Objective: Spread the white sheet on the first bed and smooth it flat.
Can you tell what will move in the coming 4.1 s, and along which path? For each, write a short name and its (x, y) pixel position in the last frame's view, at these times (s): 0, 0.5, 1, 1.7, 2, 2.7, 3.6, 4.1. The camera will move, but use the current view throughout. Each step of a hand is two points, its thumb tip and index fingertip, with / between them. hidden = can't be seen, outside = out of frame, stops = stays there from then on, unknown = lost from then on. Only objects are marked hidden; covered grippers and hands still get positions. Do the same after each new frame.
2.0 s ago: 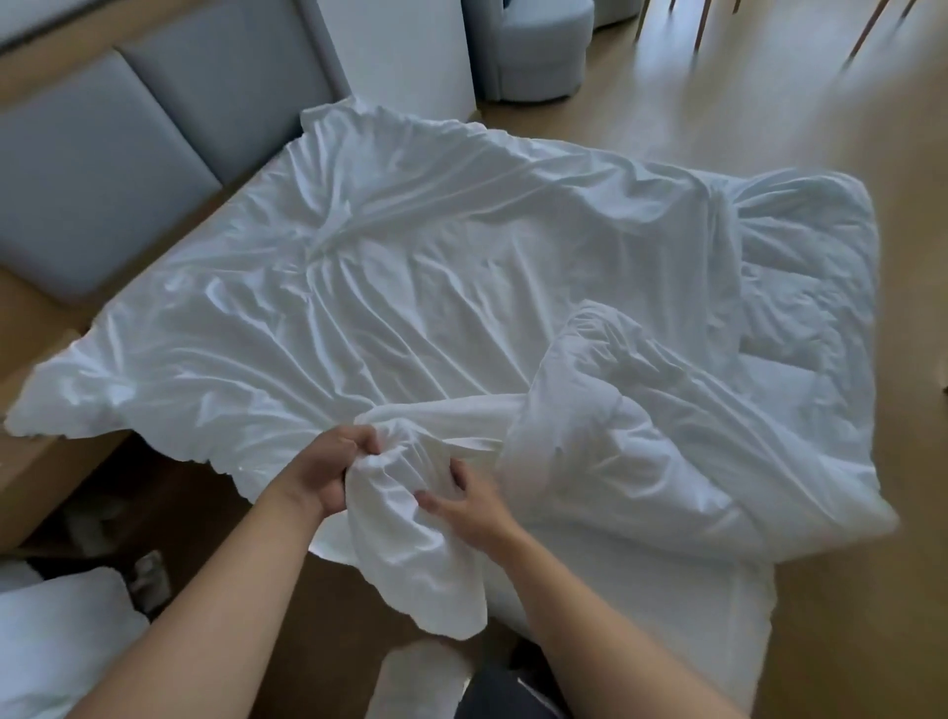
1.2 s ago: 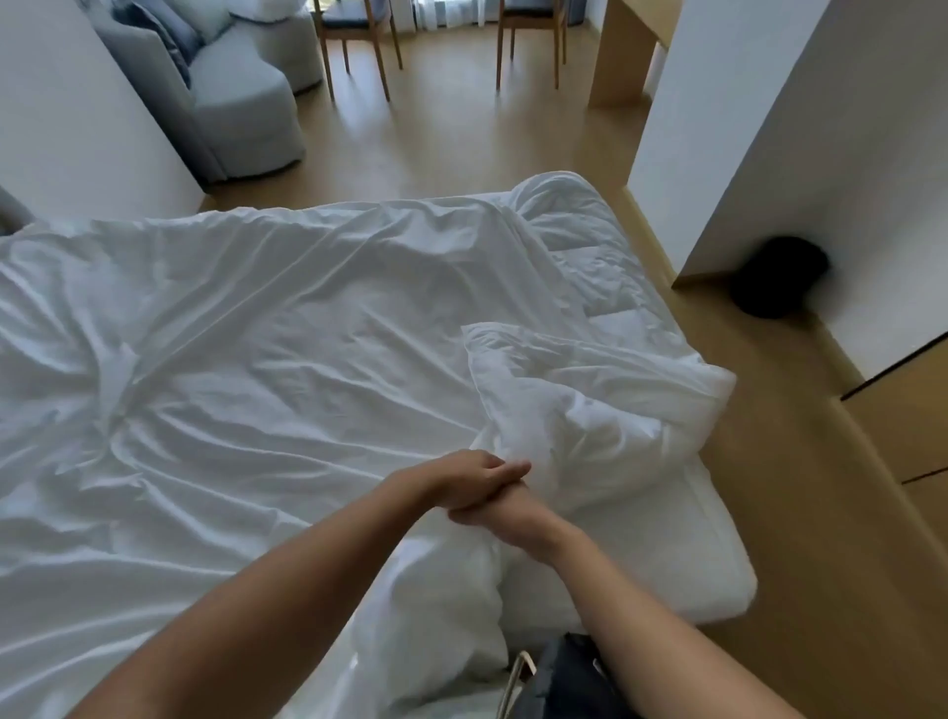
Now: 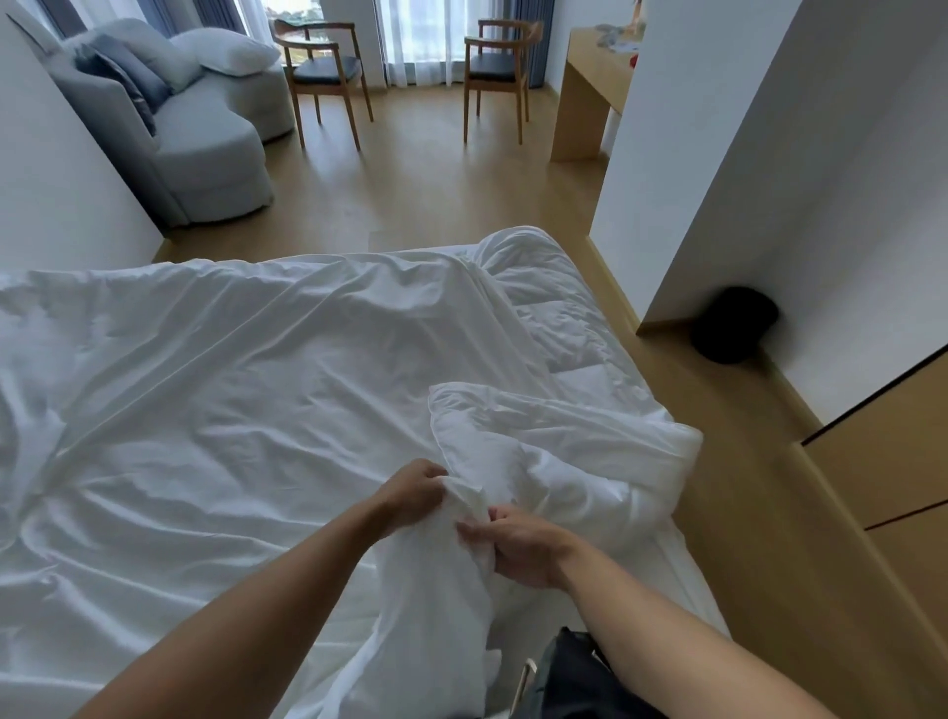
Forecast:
white duvet cover sheet: (230, 437) (208, 440) (217, 444) (203, 453) (200, 450) (192, 455) (219, 451) (233, 448)
left hand: (441, 495)/(452, 508) (419, 538)/(440, 544) (450, 501)/(453, 502) (470, 525)/(476, 522) (465, 543)/(480, 536) (444, 532)/(454, 538) (404, 546)/(421, 538) (426, 551)/(448, 536)
right hand: (449, 530)/(440, 531) (452, 523)/(445, 519) (446, 539)/(431, 524) (451, 550)/(435, 554) (454, 548)/(452, 530) (454, 574)/(429, 563) (450, 525)/(426, 537) (439, 535)/(424, 526)

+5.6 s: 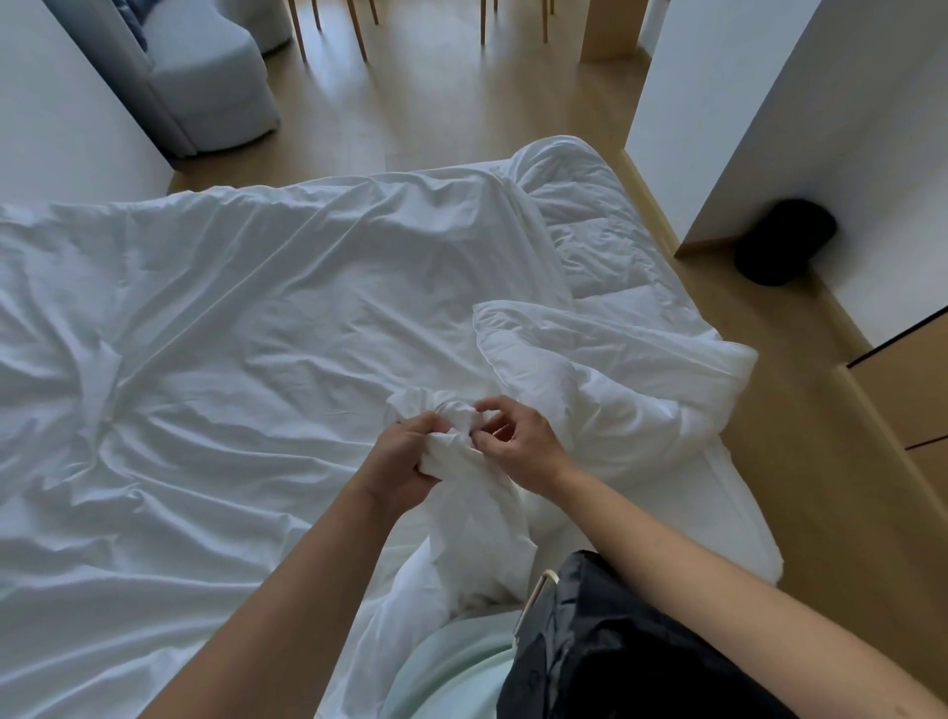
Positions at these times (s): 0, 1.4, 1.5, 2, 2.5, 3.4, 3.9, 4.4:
white duvet cover sheet: (259, 371) (252, 367) (258, 362) (324, 353) (382, 351) (382, 381) (369, 374) (342, 390)
white quilted duvet: (615, 311) (615, 311) (615, 311) (615, 311) (627, 297) (623, 343) (641, 295) (652, 290)
left hand: (450, 438)/(470, 425) (463, 438)/(476, 423) (460, 441)/(471, 431) (463, 448)/(469, 438) (491, 477)/(487, 462) (497, 500)/(496, 489) (518, 524)/(515, 504) (511, 516)/(509, 500)
right hand: (474, 433)/(472, 416) (478, 422)/(485, 416) (480, 435)/(486, 427) (540, 454)/(534, 447) (500, 404)/(515, 362) (521, 440)/(523, 441) (578, 467)/(535, 473) (567, 466)/(536, 473)

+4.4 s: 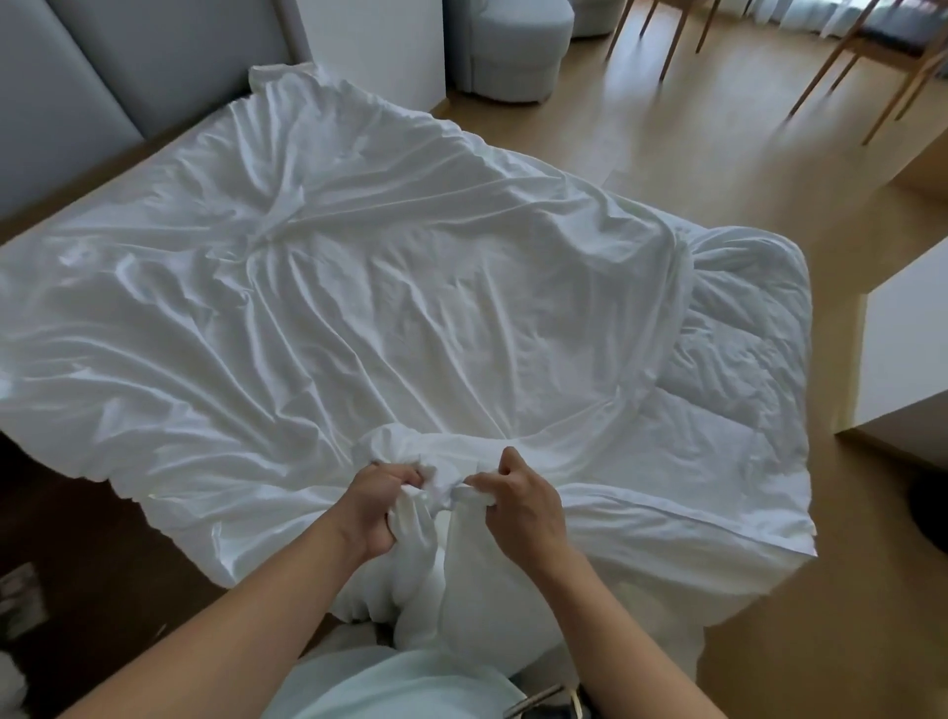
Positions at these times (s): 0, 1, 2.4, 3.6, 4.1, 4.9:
white duvet cover sheet: (370, 304) (410, 296) (333, 438) (409, 511) (302, 524) (394, 423)
white quilted duvet: (718, 422) (730, 426) (720, 494) (753, 483) (739, 509) (758, 367)
left hand: (418, 492)/(432, 482) (453, 477)/(462, 475) (433, 676)/(429, 686) (499, 702)/(502, 713) outside (547, 611)/(543, 580)
right hand: (494, 495)/(465, 479) (481, 497)/(489, 491) outside/(576, 696) outside (536, 715)/(539, 708) (783, 509)/(799, 567)

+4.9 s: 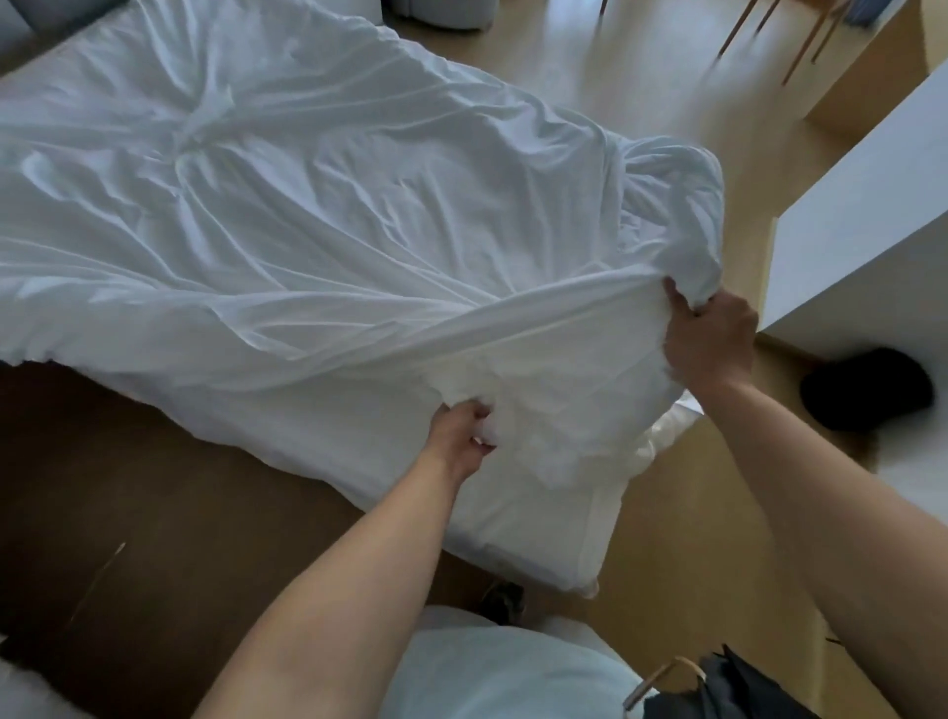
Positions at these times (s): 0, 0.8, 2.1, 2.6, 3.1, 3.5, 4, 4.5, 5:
white duvet cover sheet: (341, 237) (383, 169) (440, 340) (449, 371) (470, 376) (466, 366) (457, 330) (503, 366) (492, 387)
white quilted duvet: (667, 215) (658, 171) (710, 346) (724, 358) (731, 342) (726, 290) (713, 276) (677, 410) (677, 410)
left hand: (490, 416)/(485, 393) (492, 289)/(509, 274) unknown
right hand: (669, 275)/(681, 323) (708, 204)/(711, 248) (611, 595)/(627, 613) (602, 602)/(614, 612) (601, 530)/(570, 532) (652, 487)/(633, 494) (702, 438)/(697, 451) (641, 441)/(660, 408) (569, 558)/(557, 560)

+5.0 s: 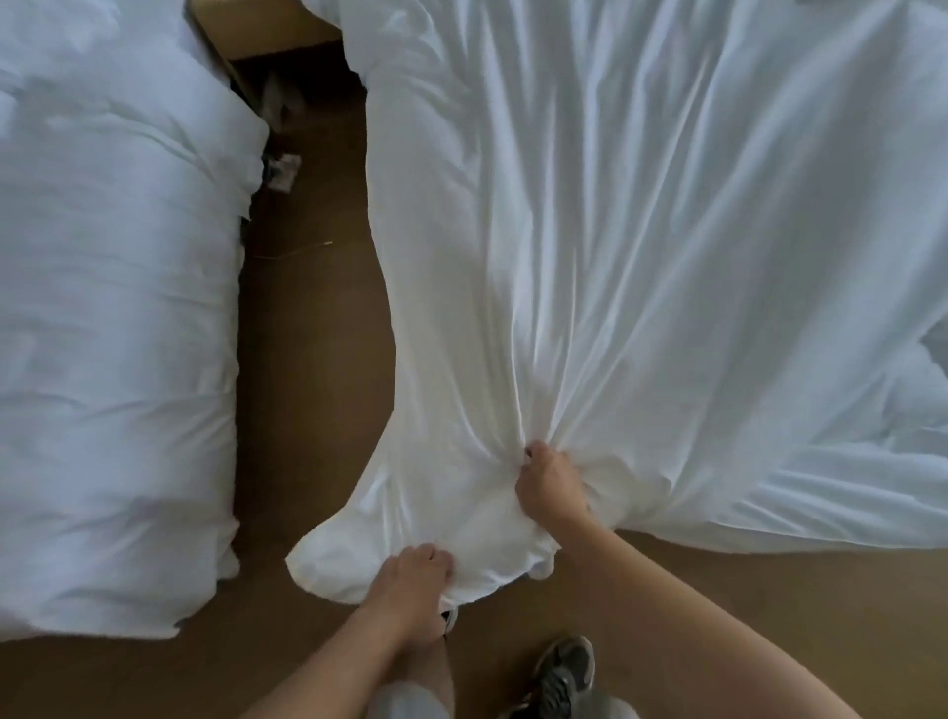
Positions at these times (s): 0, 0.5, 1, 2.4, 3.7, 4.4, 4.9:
white duvet cover sheet: (622, 237) (592, 239) (549, 241) (568, 241) (676, 318) (675, 251) (674, 241)
white quilted duvet: (844, 474) (844, 474) hidden hidden outside (920, 342) (865, 300)
left hand: (436, 607)/(452, 583) (508, 332)/(454, 334) (439, 378)/(421, 380) (422, 282)/(388, 290) (671, 510)/(693, 468) (682, 298)/(660, 275) (648, 272)/(631, 257)
right hand: (535, 468)/(525, 463) (532, 328)/(551, 301) (455, 358)/(472, 322) (487, 362)/(512, 311) (809, 483)/(799, 537) (771, 409)/(797, 417) (849, 428)/(844, 437)

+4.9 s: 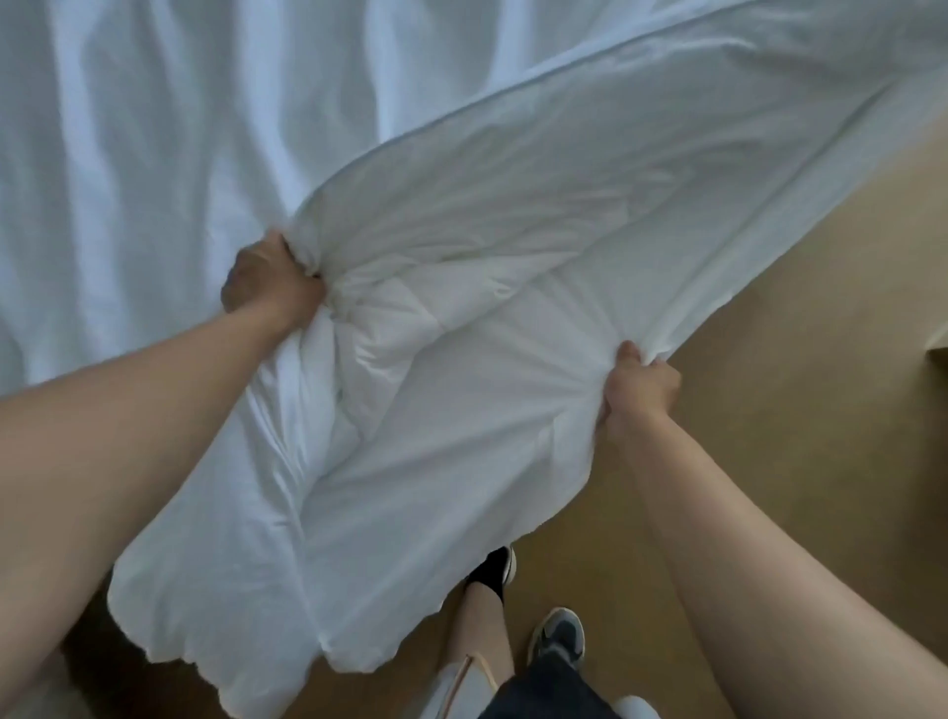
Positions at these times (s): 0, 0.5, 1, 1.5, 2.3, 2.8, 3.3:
white duvet cover sheet: (311, 222) (240, 142) (126, 108) outside outside (34, 92) (68, 105)
white quilted duvet: (563, 193) (500, 153) (389, 116) outside (319, 58) (382, 30) (410, 35)
left hand: (317, 274)/(290, 260) (233, 200)/(210, 199) (170, 155)/(153, 158) (196, 212)/(112, 89) (147, 175)/(122, 135) (167, 193)/(116, 139) (193, 211)/(137, 160)
right hand: (625, 342)/(628, 348) (493, 264)/(523, 242) (409, 181)/(379, 161) (205, 22)/(189, 21) (218, 273)/(213, 277) (347, 195)/(410, 187) (468, 162)/(484, 215)

